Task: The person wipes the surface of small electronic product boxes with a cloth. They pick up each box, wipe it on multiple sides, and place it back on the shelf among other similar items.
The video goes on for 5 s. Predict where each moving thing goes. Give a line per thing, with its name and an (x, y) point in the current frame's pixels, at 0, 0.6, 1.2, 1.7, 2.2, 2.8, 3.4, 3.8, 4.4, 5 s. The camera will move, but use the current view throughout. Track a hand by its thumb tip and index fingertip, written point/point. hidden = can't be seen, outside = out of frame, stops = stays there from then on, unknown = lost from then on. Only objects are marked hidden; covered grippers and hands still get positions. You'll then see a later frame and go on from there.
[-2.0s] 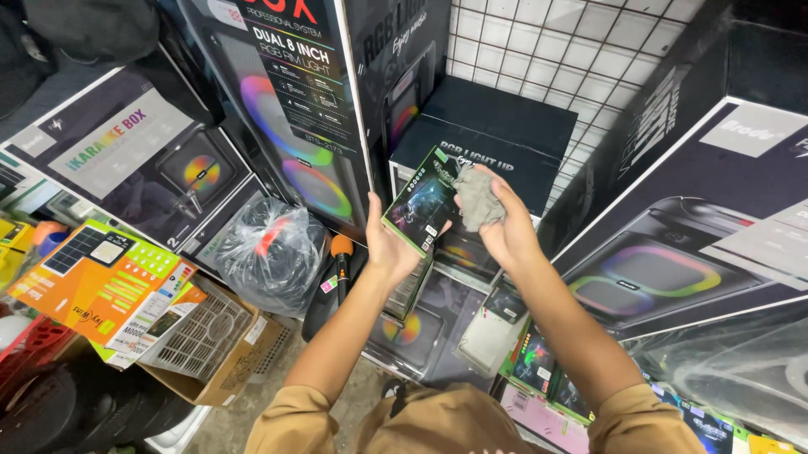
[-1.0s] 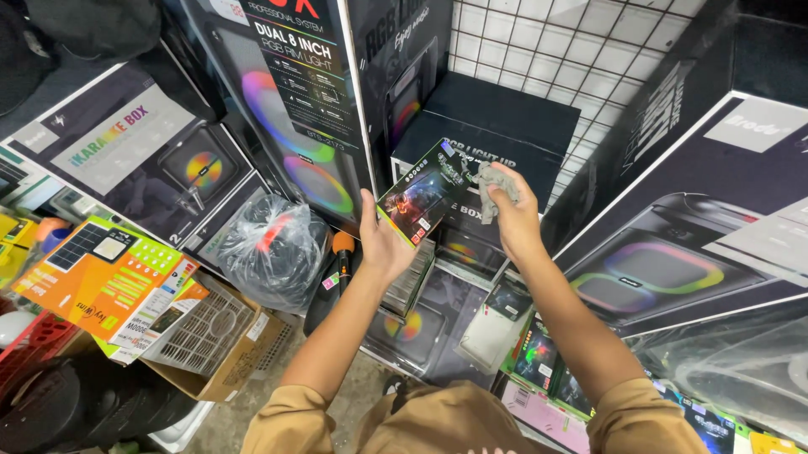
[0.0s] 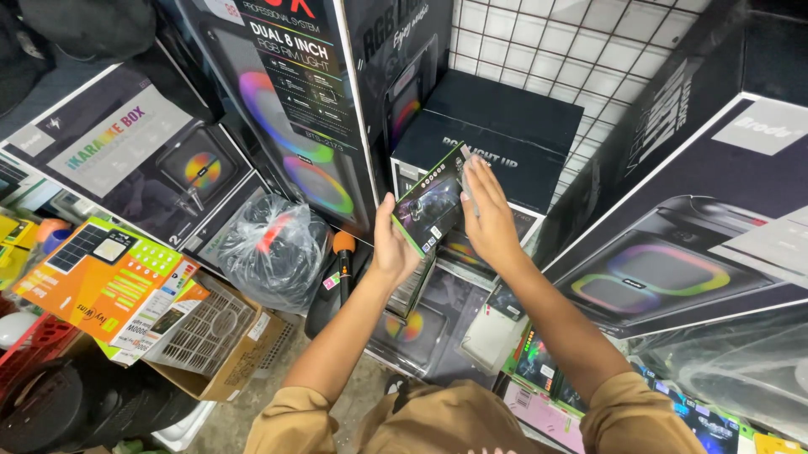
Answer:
flat black and green screen protector box: (432, 202) (436, 189) (430, 190) (417, 193) (408, 186) (405, 187) (410, 204) (411, 206) (416, 210) (418, 208)
crumpled grey cloth: (467, 184) (439, 221) (426, 238) (425, 246) (465, 214) (477, 213) (481, 209) (473, 211) (457, 212) (430, 235)
left hand: (389, 195)/(434, 187) (390, 194)/(428, 186) (380, 189)/(422, 191) (365, 191)/(410, 184) (373, 198)/(399, 181) (393, 213)/(384, 189) (407, 216)/(411, 205) (405, 214)/(408, 220) (413, 215)/(416, 221) (411, 212)/(415, 218)
right hand: (465, 195)/(467, 166) (435, 226)/(430, 199) (424, 247)/(412, 219) (429, 256)/(414, 238) (479, 202)/(464, 190) (492, 201)/(480, 188) (477, 208)/(480, 185) (466, 209)/(468, 188) (455, 219)/(449, 191) (431, 242)/(423, 218)

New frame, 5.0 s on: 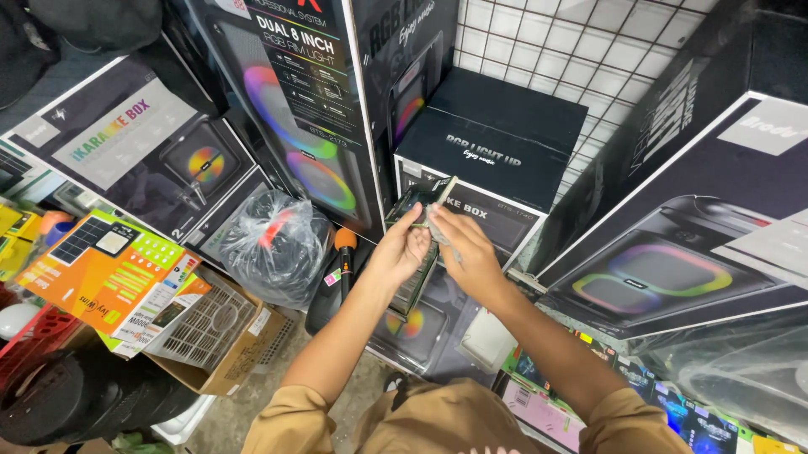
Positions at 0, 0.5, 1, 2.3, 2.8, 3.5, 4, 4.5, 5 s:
crumpled grey cloth: (438, 231) (431, 242) (481, 209) (454, 249) (451, 238) (477, 205) (456, 187) (443, 186) (454, 170)
left hand: (417, 207)/(421, 213) (416, 205)/(423, 211) (417, 213)/(412, 217) (440, 219)/(418, 184) (402, 208)/(408, 186) (373, 207)/(409, 194) (395, 217)/(421, 188) (403, 220)/(426, 191) (405, 223)/(432, 194)
right hand: (438, 238)/(431, 213) (437, 253)/(423, 232) (490, 198)/(485, 183) (440, 244)/(438, 227) (463, 227)/(446, 213) (478, 212)/(482, 179) (454, 194)/(450, 166) (447, 203)/(442, 170) (459, 183)/(456, 149)

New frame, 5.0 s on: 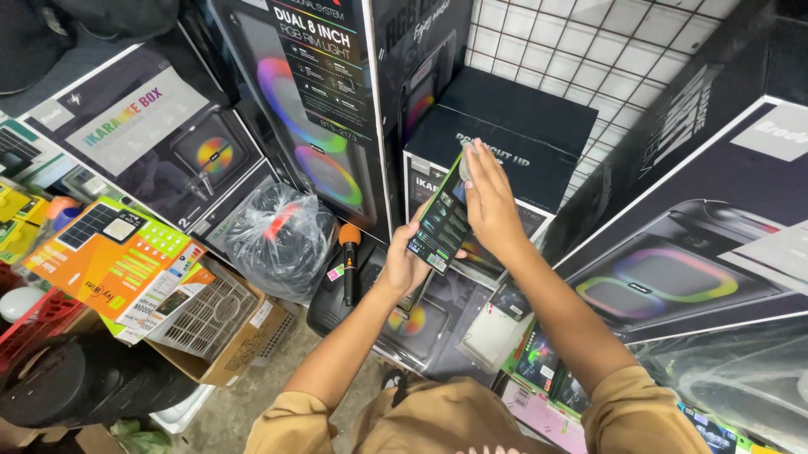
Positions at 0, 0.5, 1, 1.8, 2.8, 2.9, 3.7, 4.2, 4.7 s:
flat black and green screen protector box: (444, 214) (439, 218) (445, 198) (440, 198) (431, 200) (431, 201) (444, 206) stops
crumpled grey cloth: (466, 169) (457, 177) (429, 206) (411, 233) (499, 200) (502, 200) (493, 201) (484, 196) (476, 189)
left hand: (416, 220)/(443, 193) (409, 209)/(444, 191) (401, 203)/(433, 191) (382, 200)/(430, 196) (370, 197)/(432, 194) (368, 199)/(428, 193) (408, 211)/(439, 201) (419, 220)/(447, 209) (404, 211)/(445, 207)
right hand: (470, 182)/(470, 148) (460, 196)/(455, 165) (434, 228)/(423, 199) (425, 256)/(407, 232) (515, 193)/(506, 176) (515, 195)/(509, 177) (485, 204)/(487, 183) (480, 203)/(480, 178) (473, 207)/(475, 178)

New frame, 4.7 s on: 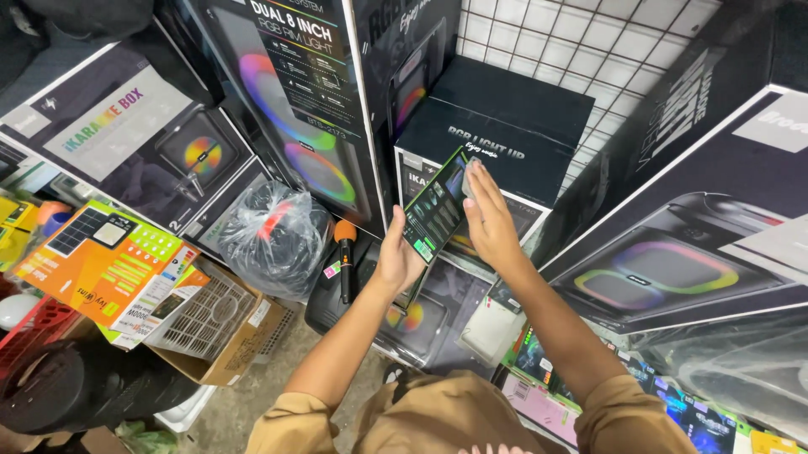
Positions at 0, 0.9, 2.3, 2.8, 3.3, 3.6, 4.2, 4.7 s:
flat black and green screen protector box: (437, 206) (432, 201) (436, 205) (451, 206) (470, 231) (489, 245) (466, 248) (419, 228)
crumpled grey cloth: (470, 182) (432, 224) (501, 225) (504, 236) (522, 249) (528, 263) (499, 265) (467, 209)
left hand: (397, 206)/(439, 200) (377, 203)/(427, 199) (393, 208)/(420, 191) (427, 227)/(432, 203) (443, 244)/(443, 227) (461, 258)/(464, 231) (460, 247)/(467, 236) (409, 226)/(421, 216)
right hand: (467, 199)/(468, 170) (433, 241)/(425, 218) (523, 217)/(508, 200) (523, 227)/(508, 212) (540, 238)/(523, 225) (542, 246)/(522, 235) (512, 248)/(488, 237) (467, 209)/(461, 182)

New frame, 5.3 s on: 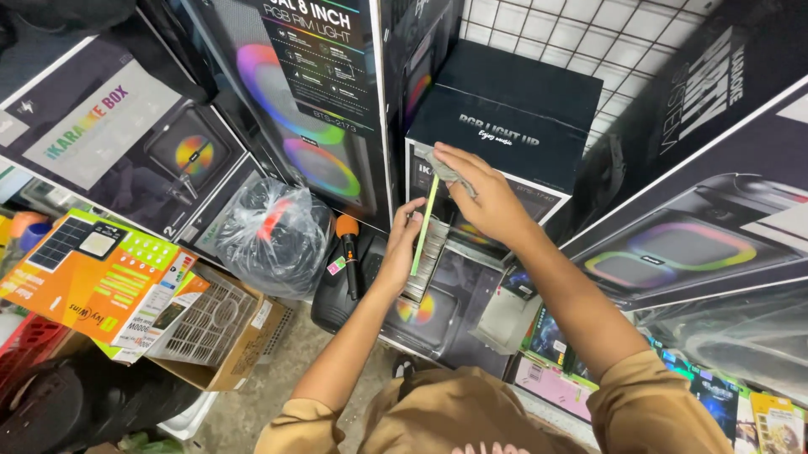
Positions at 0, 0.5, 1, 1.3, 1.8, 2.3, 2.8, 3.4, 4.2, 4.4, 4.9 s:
flat black and green screen protector box: (425, 222) (423, 223) (438, 222) (452, 215) (463, 206) (453, 209) (444, 208) (445, 216) (454, 222) stops
crumpled grey cloth: (451, 174) (435, 170) (451, 178) (459, 201) (457, 232) (454, 277) (502, 228) (492, 232) (499, 234) (497, 232) (498, 187)
left hand: (419, 216)/(427, 203) (418, 211)/(423, 195) (432, 213)/(438, 200) (446, 213)/(451, 204) (452, 210)/(456, 204) (447, 210)/(456, 206) (420, 205)/(453, 216) (419, 208)/(453, 212) (433, 226)/(434, 211) (435, 228)/(438, 211) (447, 224)/(452, 214)
right hand: (454, 184)/(437, 153) (447, 189)/(429, 161) (463, 201)/(444, 169) (473, 219)/(454, 190) (474, 261)/(456, 236) (469, 295)/(445, 273) (515, 221)/(502, 202) (505, 221)/(480, 215) (511, 222)/(490, 212) (510, 219)/(488, 209) (494, 186)/(488, 163)

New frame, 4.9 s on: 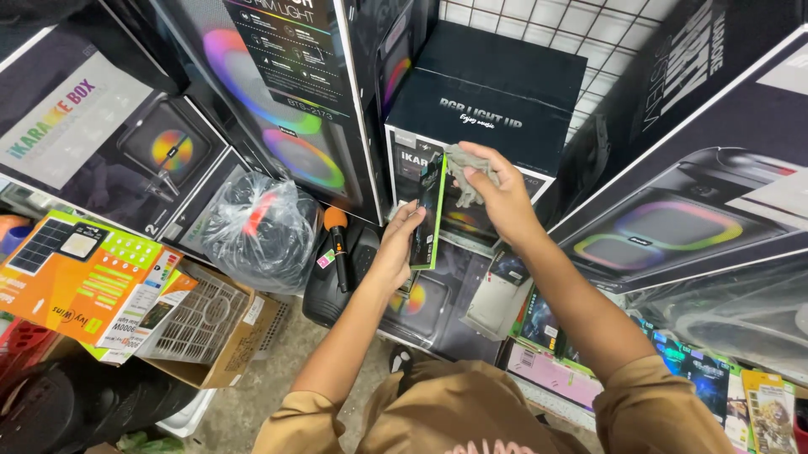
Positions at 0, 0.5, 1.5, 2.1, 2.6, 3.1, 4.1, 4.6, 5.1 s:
flat black and green screen protector box: (429, 212) (433, 216) (421, 193) (409, 186) (417, 188) (424, 188) (552, 244) (541, 254) (533, 250)
crumpled grey cloth: (468, 172) (459, 173) (428, 228) (437, 254) (468, 211) (463, 207) (588, 262) (575, 271) (556, 271)
left hand: (422, 212)/(428, 202) (425, 212)/(431, 203) (410, 199)/(419, 196) (399, 189)/(404, 187) (395, 189)/(397, 176) (402, 190)/(405, 175) (524, 239)/(525, 233) (514, 252)/(516, 247) (516, 249)/(512, 235)
right hand: (465, 170)/(458, 147) (456, 176)/(445, 151) (433, 238)/(411, 210) (436, 263)/(415, 243) (460, 194)/(454, 190) (456, 194)/(454, 187) (573, 254)/(582, 250) (563, 262)/(567, 260) (546, 262)/(554, 256)

